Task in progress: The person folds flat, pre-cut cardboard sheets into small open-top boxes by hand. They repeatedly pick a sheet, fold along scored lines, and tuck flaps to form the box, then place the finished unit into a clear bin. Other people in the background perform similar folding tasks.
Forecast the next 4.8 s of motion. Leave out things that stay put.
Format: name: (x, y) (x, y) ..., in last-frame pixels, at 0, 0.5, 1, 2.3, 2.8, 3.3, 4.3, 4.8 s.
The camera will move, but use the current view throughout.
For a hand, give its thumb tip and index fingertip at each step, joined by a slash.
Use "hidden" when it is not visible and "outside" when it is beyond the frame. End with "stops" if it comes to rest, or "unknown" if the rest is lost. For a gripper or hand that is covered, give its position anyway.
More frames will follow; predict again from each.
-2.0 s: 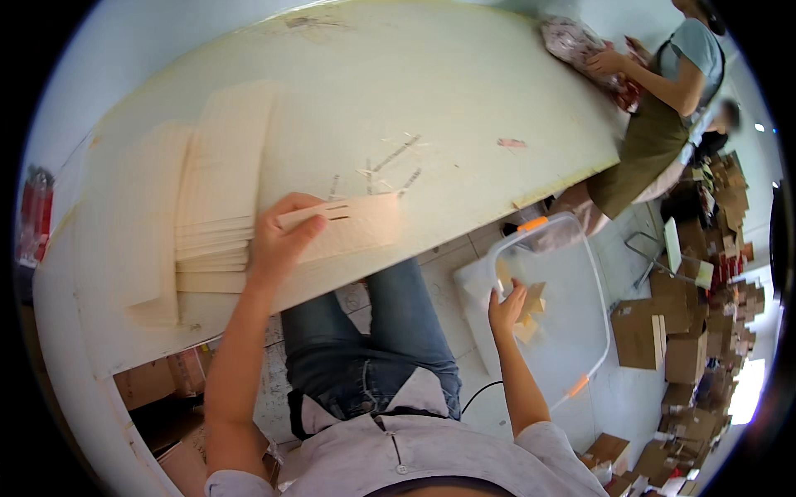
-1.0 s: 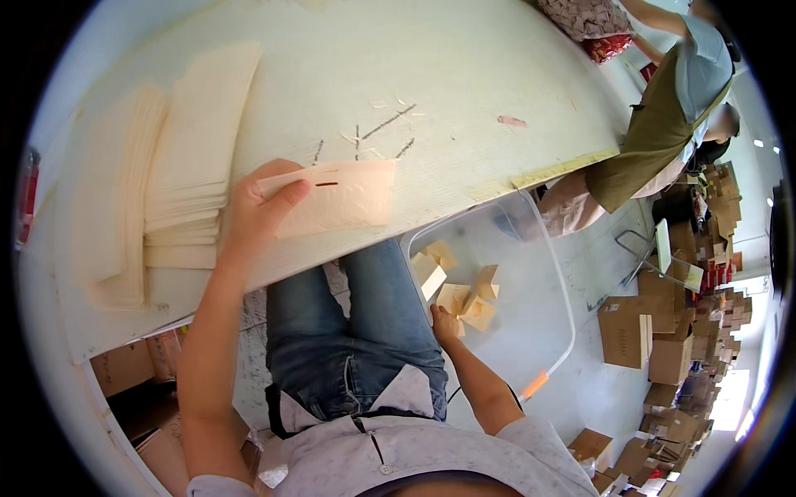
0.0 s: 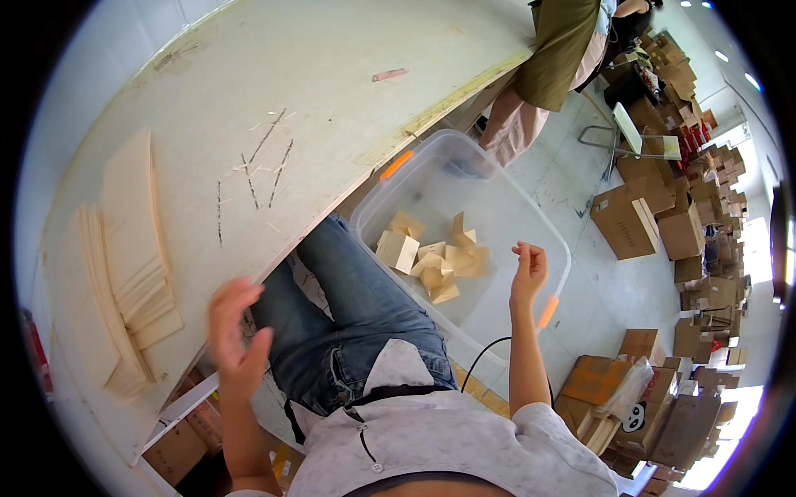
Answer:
slotted cream cardboard box blank: (131, 203) (131, 203) (130, 202) (212, 112) (219, 250) (233, 264) (208, 252) (218, 241)
left hand: (264, 330)/(249, 293) (149, 356)/(113, 338) (141, 346)/(120, 338) (191, 310)/(175, 299) (174, 315)/(147, 293) (197, 323)/(169, 301) (188, 346)/(149, 276) (222, 302)/(159, 235)
right hand: (522, 246)/(518, 246) (330, 210)/(324, 204) (170, 257)/(144, 228) (316, 126)/(308, 117) (323, 206)/(325, 177) (284, 293)/(238, 241) (261, 268)/(233, 254) (247, 281)/(248, 278)

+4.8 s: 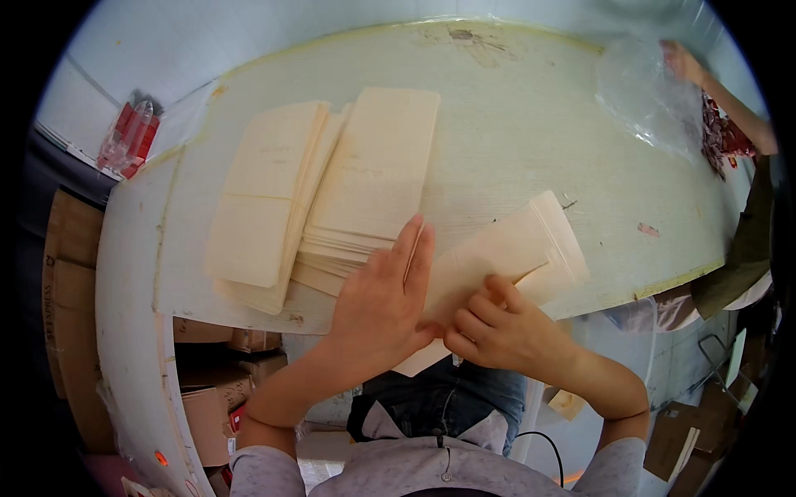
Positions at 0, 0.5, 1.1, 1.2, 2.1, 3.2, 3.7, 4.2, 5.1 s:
slotted cream cardboard box blank: (473, 283) (467, 293) (459, 292) (459, 297) (462, 297) (461, 316) stops
left hand: (429, 327)/(425, 233) (456, 299)/(453, 226) (455, 295)/(459, 238) (447, 294)/(458, 246) (450, 321)/(461, 252) (433, 340)/(472, 278) (428, 342)/(468, 277) (429, 343)/(470, 276) (435, 337)/(474, 285)
right hand: (468, 331)/(475, 333) (475, 330)/(478, 331) (480, 324)/(473, 317) (483, 323)/(478, 320) (482, 367)/(481, 323) (523, 259)/(516, 215) (537, 245)/(522, 232) (533, 250)/(519, 243) (525, 242)/(509, 203)

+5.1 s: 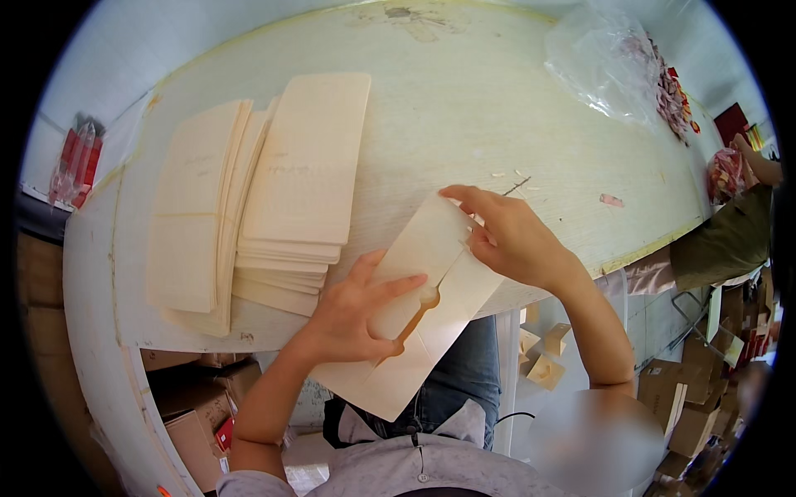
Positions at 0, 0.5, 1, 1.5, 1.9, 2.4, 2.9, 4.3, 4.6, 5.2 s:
slotted cream cardboard box blank: (413, 317) (410, 319) (355, 208) (356, 227) (350, 222) (349, 219) (347, 219) (429, 262) (452, 267) (496, 292)
left hand: (390, 340)/(424, 281) (385, 348)/(416, 276) (377, 251)/(298, 177) (384, 255)/(277, 223) (370, 246)/(287, 215) (366, 240)/(283, 213) (369, 240)/(280, 218) (261, 295)/(207, 236) (348, 298)/(325, 203) (383, 302)/(365, 238)
right hand: (475, 229)/(454, 188) (489, 232)/(479, 228) (499, 255)/(505, 206) (447, 298)/(481, 266) (453, 307)/(474, 268) (444, 284)/(441, 260) (455, 285)/(468, 257) (549, 248)/(534, 234) (548, 264)/(538, 266) (495, 316)/(519, 311)

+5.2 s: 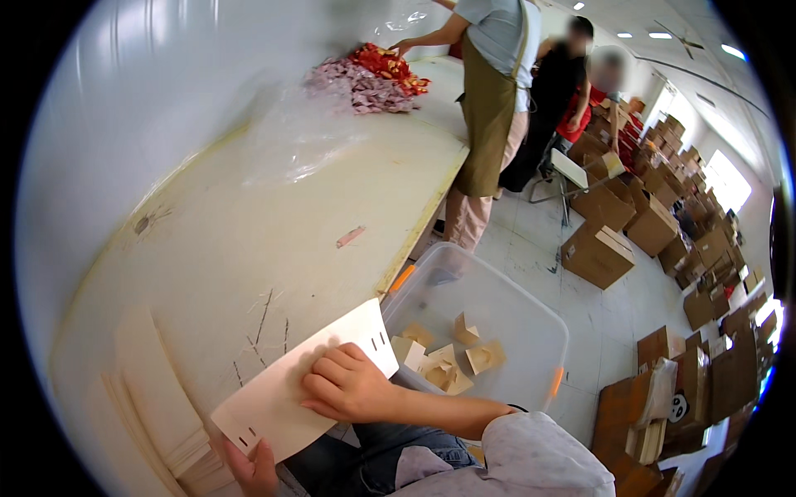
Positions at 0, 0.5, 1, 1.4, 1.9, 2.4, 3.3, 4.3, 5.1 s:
slotted cream cardboard box blank: (307, 383) (355, 374) (349, 330) (355, 346) (362, 350) (247, 399) (233, 425) (229, 429) (241, 427)
left hand: (258, 442)/(219, 412) (305, 417)/(266, 385) (289, 360)/(260, 320) (293, 373)/(270, 331) (289, 389)/(258, 342) (234, 443)/(196, 417) (239, 468)/(173, 422) (256, 485)/(165, 401) (260, 489)/(181, 405)
right hand: (310, 400)/(315, 387) (434, 378)/(440, 362) (629, 467)/(646, 464) (641, 456)/(635, 460) (555, 350)/(559, 349) (299, 419)/(262, 379) (296, 462)/(261, 420) (295, 470)/(251, 428) (289, 473)/(249, 448)

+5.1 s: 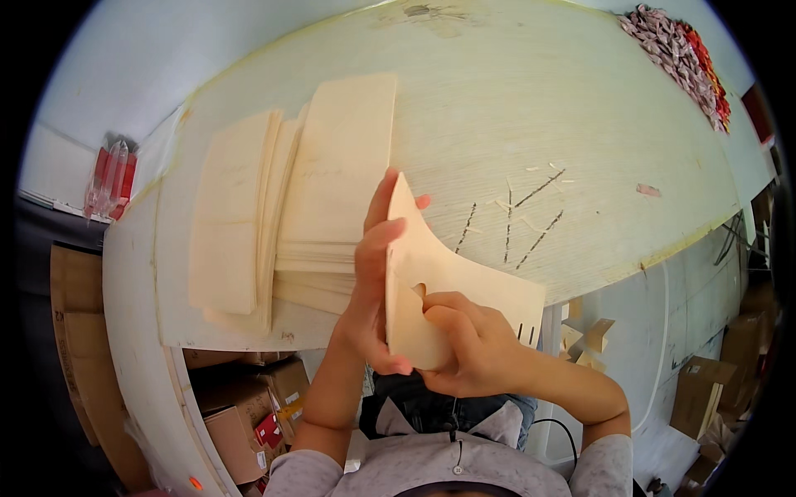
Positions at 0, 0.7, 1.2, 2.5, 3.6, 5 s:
slotted cream cardboard box blank: (448, 292) (421, 310) (497, 232) (494, 231) (469, 259) (497, 248)
left hand: (409, 384)/(401, 219) (320, 225)/(408, 181) (456, 279)/(435, 186) (485, 250)/(452, 180) (457, 266)/(418, 187) (479, 321)/(449, 210)
right hand: (428, 361)/(424, 314) (451, 346)/(441, 309) (494, 268)/(503, 248) (506, 235)/(532, 173) (509, 247)/(518, 188) (507, 291)/(536, 228)

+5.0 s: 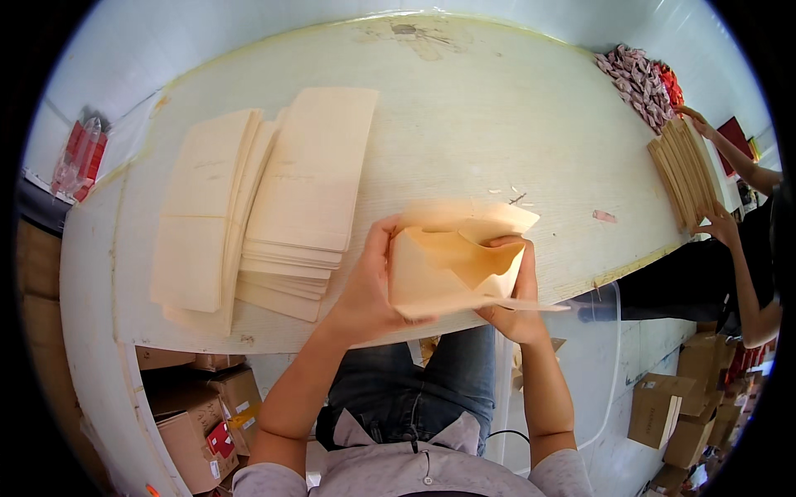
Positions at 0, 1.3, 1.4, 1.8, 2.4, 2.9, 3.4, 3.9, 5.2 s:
slotted cream cardboard box blank: (460, 261) (482, 285) (485, 289) (486, 298) (489, 268) (498, 299) (482, 309) (478, 287) (498, 268)
left hand: (444, 327)/(417, 223) (436, 269)/(457, 255) (436, 270)/(460, 260) (446, 289)/(467, 267) (441, 303)/(447, 281) (455, 322)/(438, 252) (459, 305)/(459, 297) (459, 266)/(451, 266) (476, 304)/(448, 223)
right hand: (467, 303)/(497, 245) (537, 312)/(475, 239) (540, 314)/(474, 240) (506, 321)/(465, 245) (509, 321)/(563, 221) (499, 331)/(565, 265) (495, 314)/(506, 304) (509, 267)/(504, 272) (537, 298)/(548, 258)

